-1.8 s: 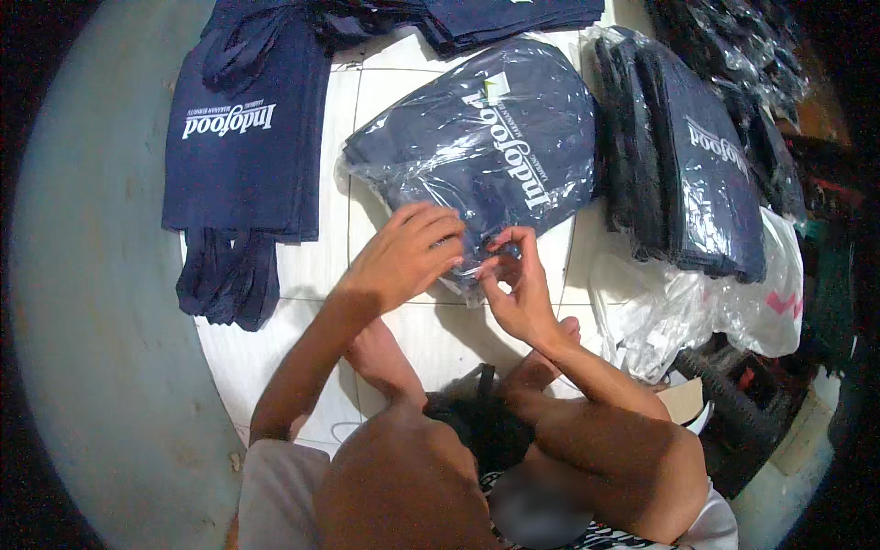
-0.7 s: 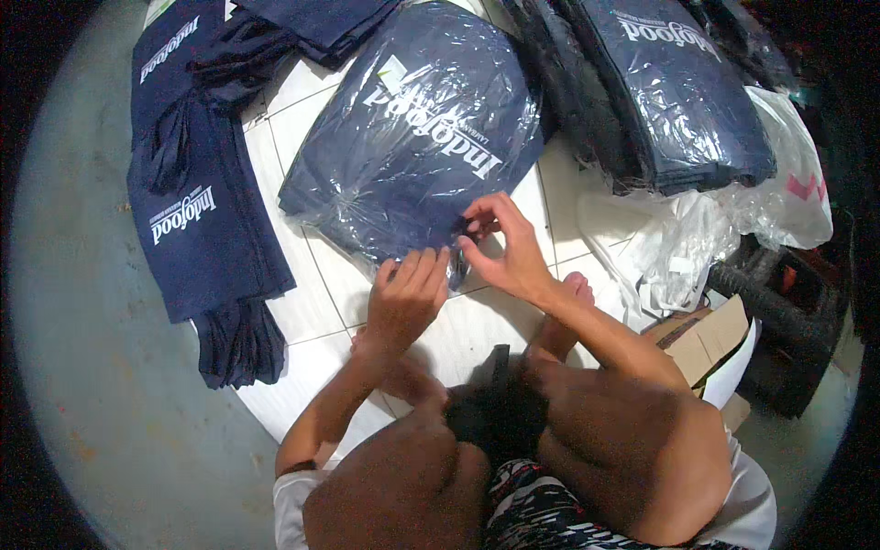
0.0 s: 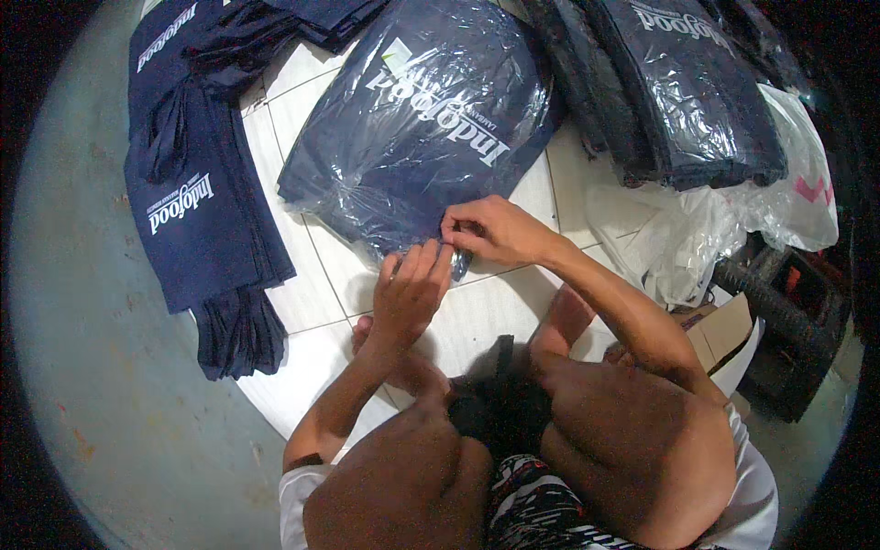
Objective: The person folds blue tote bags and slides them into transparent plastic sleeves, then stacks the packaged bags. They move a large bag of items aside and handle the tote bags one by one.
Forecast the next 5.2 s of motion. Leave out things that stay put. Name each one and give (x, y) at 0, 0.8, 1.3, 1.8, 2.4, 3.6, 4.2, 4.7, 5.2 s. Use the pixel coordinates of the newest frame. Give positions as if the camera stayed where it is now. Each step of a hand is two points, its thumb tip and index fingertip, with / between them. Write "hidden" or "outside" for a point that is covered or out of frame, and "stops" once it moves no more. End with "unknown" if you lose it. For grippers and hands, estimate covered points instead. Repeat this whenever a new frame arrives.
plastic-wrapped pack of blue tote bags: (421, 126) (420, 128) (420, 129) (417, 143) (411, 147) (384, 109) (815, 93) (761, 77) (735, 59)
left hand: (444, 270)/(445, 247) (444, 268)/(443, 246) (443, 268)/(445, 240) (399, 285)/(385, 270) (387, 260)/(384, 250) (303, 181)/(274, 171) (766, 111)/(790, 75) (736, 170)/(752, 93) (669, 194)/(699, 176)
right hand: (454, 238)/(455, 236) (447, 239)/(453, 229) (445, 224)/(457, 212) (446, 236)/(449, 228) (437, 250)/(437, 245) (550, 146)/(571, 119) (804, 220)/(810, 230) (773, 129)/(779, 149) (803, 111)/(792, 93)

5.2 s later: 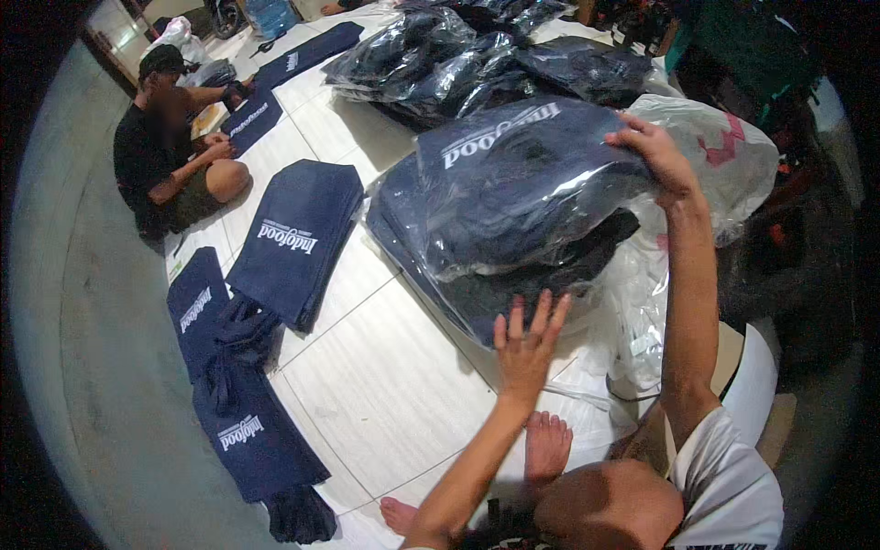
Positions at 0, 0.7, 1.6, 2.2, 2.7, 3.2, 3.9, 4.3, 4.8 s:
plastic-wrapped pack of blue tote bags: (516, 186) (534, 267) (482, 210) (482, 200) (481, 204) (507, 207) (497, 217) stops
clear plastic sleeve: hidden hidden hidden hidden hidden hidden (738, 322) (649, 405) (543, 510)
bunch of clear plastic sleeves: (653, 261) (653, 261) (653, 261) (653, 261) (653, 261) (653, 261) (748, 329) (691, 324) (634, 329)
left hand: (557, 326)/(563, 299) (403, 249)/(491, 208) (341, 149)/(344, 156) (392, 201)/(379, 207) (403, 258)/(403, 248) (406, 227)/(388, 218) (536, 360)/(541, 365) (548, 280)/(589, 277) (629, 338)/(620, 337)
right hand: (613, 135)/(606, 123) (548, 290)/(619, 234) (553, 266)/(558, 262) (631, 203)/(657, 204) (566, 175)/(588, 166) (580, 163)/(592, 149) (786, 285)/(778, 275) (532, 509)/(522, 492) outside

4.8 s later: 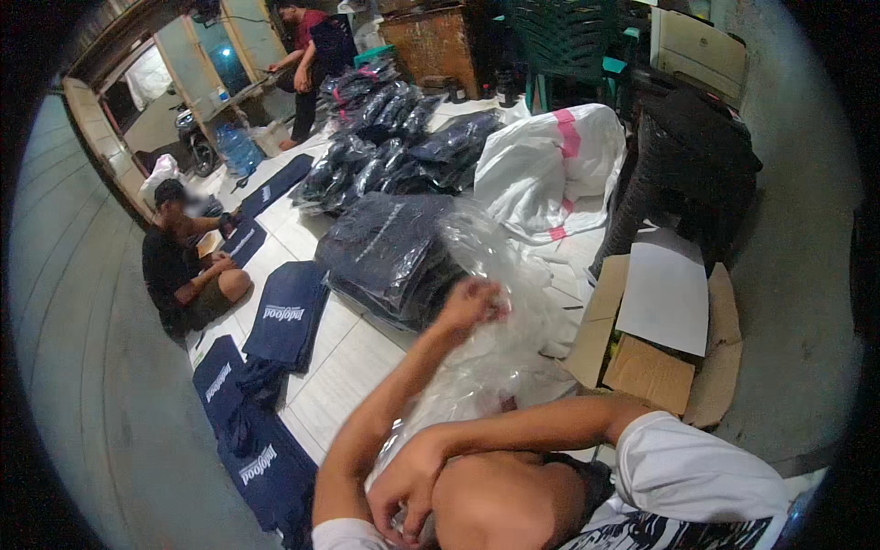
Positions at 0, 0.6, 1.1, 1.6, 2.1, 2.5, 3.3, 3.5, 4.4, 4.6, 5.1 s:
clear plastic sleeve: (447, 399) (438, 320) (420, 348) (428, 361) (382, 357) (370, 356) (310, 337) (300, 373) (330, 418) (350, 403) (354, 387)
bunch of clear plastic sleeves: (495, 275) (605, 132) (485, 241) (520, 178) (522, 157) (506, 267) (523, 255) (569, 115) (536, 217) stops
left hand: (496, 283)/(499, 289) (616, 82)/(617, 92) (482, 279)/(492, 291) (482, 326)/(471, 279) (440, 330)/(406, 279) (393, 339)/(398, 305) (375, 331)/(364, 327) (254, 353)/(244, 352) (436, 429)/(420, 401) (412, 440)/(414, 420) (376, 381)/(372, 380)
right hand: (415, 544)/(407, 544) (359, 458)/(355, 454) (520, 315)/(563, 260) (523, 214)/(537, 211) (523, 199)/(537, 189) (512, 282)/(551, 284) (506, 197)/(514, 185) (550, 93)/(578, 84) (420, 342)/(424, 326) (421, 376)/(424, 376) (401, 350)/(403, 355)

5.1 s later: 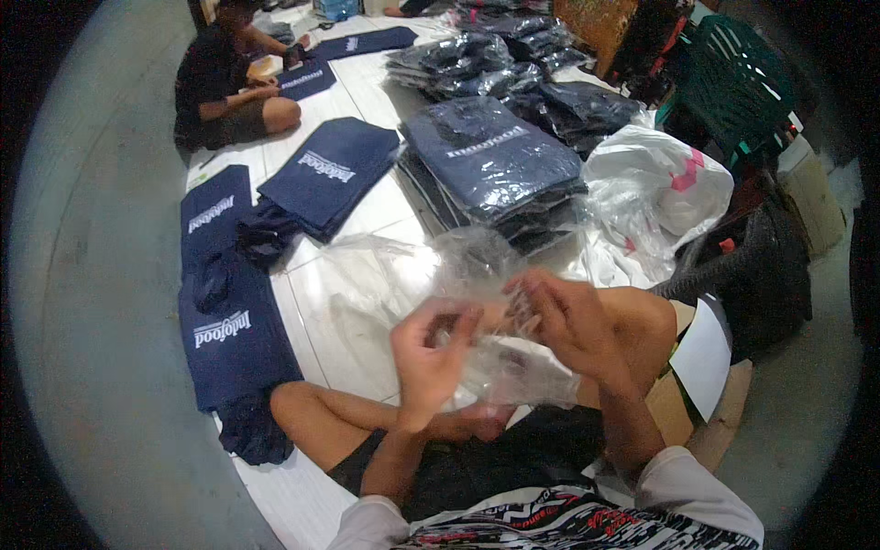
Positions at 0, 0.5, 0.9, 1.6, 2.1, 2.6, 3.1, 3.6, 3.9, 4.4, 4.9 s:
clear plastic sleeve: (440, 302) (481, 386) (469, 380) (378, 330) (397, 332) (420, 325) (428, 319) (438, 326) (433, 333) (436, 337) (452, 327)
left hand: (479, 308)/(471, 304) (476, 282)/(470, 280) (469, 249)/(441, 250) (440, 358)/(382, 331) (345, 309)/(337, 304) (394, 337)/(378, 307) (483, 403)/(474, 372) (484, 405)/(486, 387) (516, 412)/(520, 393) (547, 389)/(533, 374) (536, 346)/(533, 329)
right hand: (529, 286)/(517, 290) (535, 363)/(508, 351) (558, 419)/(545, 409) (456, 377)/(450, 361) (466, 400)/(446, 390) (480, 389)/(467, 372) (492, 386)/(487, 374) (551, 354)/(551, 343) (526, 363)/(525, 348) (537, 342)/(537, 328) (551, 341)/(554, 327)

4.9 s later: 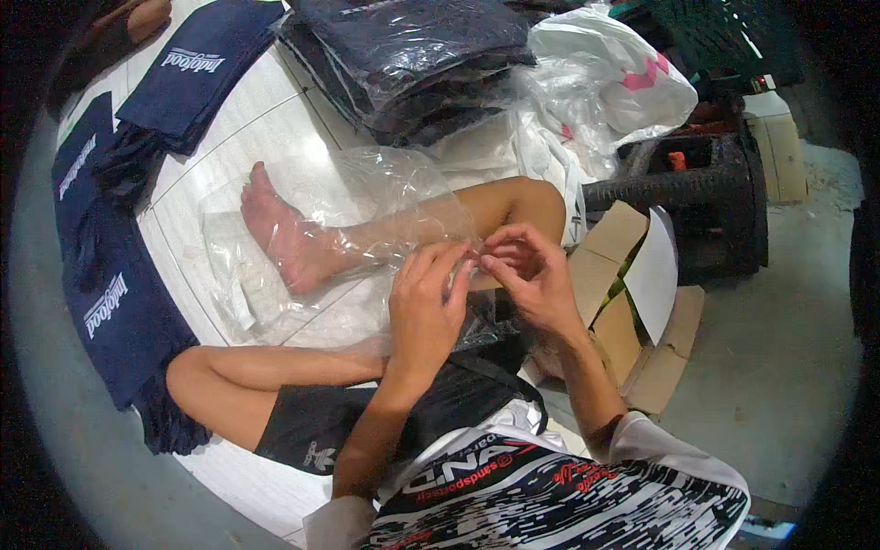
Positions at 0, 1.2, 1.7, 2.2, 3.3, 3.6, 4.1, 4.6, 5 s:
clear plastic sleeve: (351, 247) (357, 259) (361, 266) (369, 252) (398, 262) (406, 274) (422, 292) stops
left hand: (469, 268)/(463, 245) (457, 294)/(458, 244) (463, 280)/(452, 236) (486, 211)/(492, 192) (485, 246)/(509, 228) (488, 234)/(504, 225) (517, 241)/(514, 223) (509, 232)/(499, 224) (502, 225)/(493, 202)
right hand: (487, 260)/(491, 240) (538, 221)/(538, 211) (509, 252)/(528, 233) (492, 234)/(495, 225) (522, 252)/(526, 242) (516, 247)/(519, 238) (535, 247)/(540, 219) (522, 246)/(517, 224) (531, 247)/(523, 237)

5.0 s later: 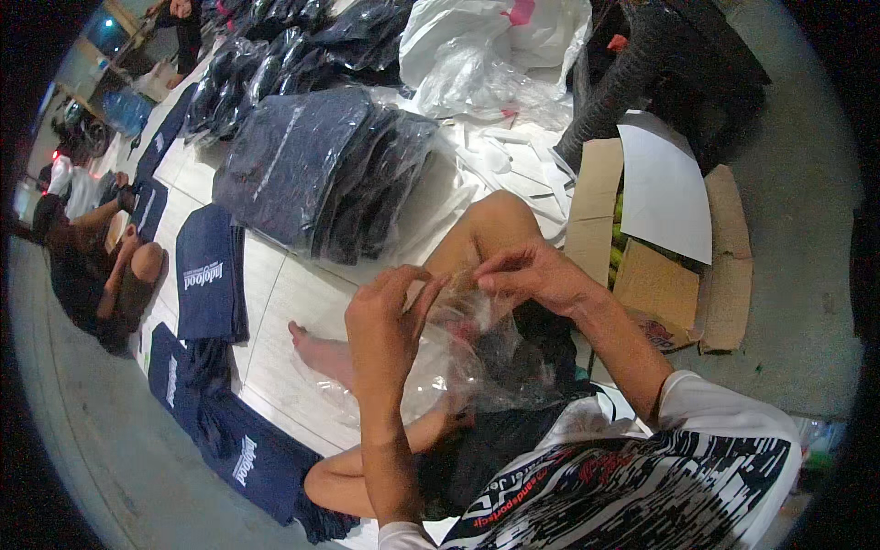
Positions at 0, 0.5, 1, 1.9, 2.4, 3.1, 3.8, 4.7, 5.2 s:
clear plastic sleeve: (440, 355) (406, 321) (375, 339) (300, 324) (335, 380) stops
stack of blue Indofood tote bags: (210, 274) (210, 274) (210, 274) (210, 274) (210, 274) (212, 275) (244, 289) (249, 308) (252, 319)
left hand: (437, 289)/(417, 278) (449, 301)/(405, 283) (462, 299)/(420, 263) (265, 387)/(270, 387) (294, 413)/(284, 420) (260, 312)/(235, 303) (206, 286)/(190, 304) (256, 356)/(267, 380) (266, 367)/(267, 375)
right hand: (482, 284)/(476, 276) (540, 246)/(558, 233) (409, 396)/(345, 339) (307, 355)/(251, 288) (486, 389)/(466, 379) (224, 247)/(247, 242) (254, 289)/(269, 274) (241, 251)/(253, 216) (239, 255)/(217, 238)

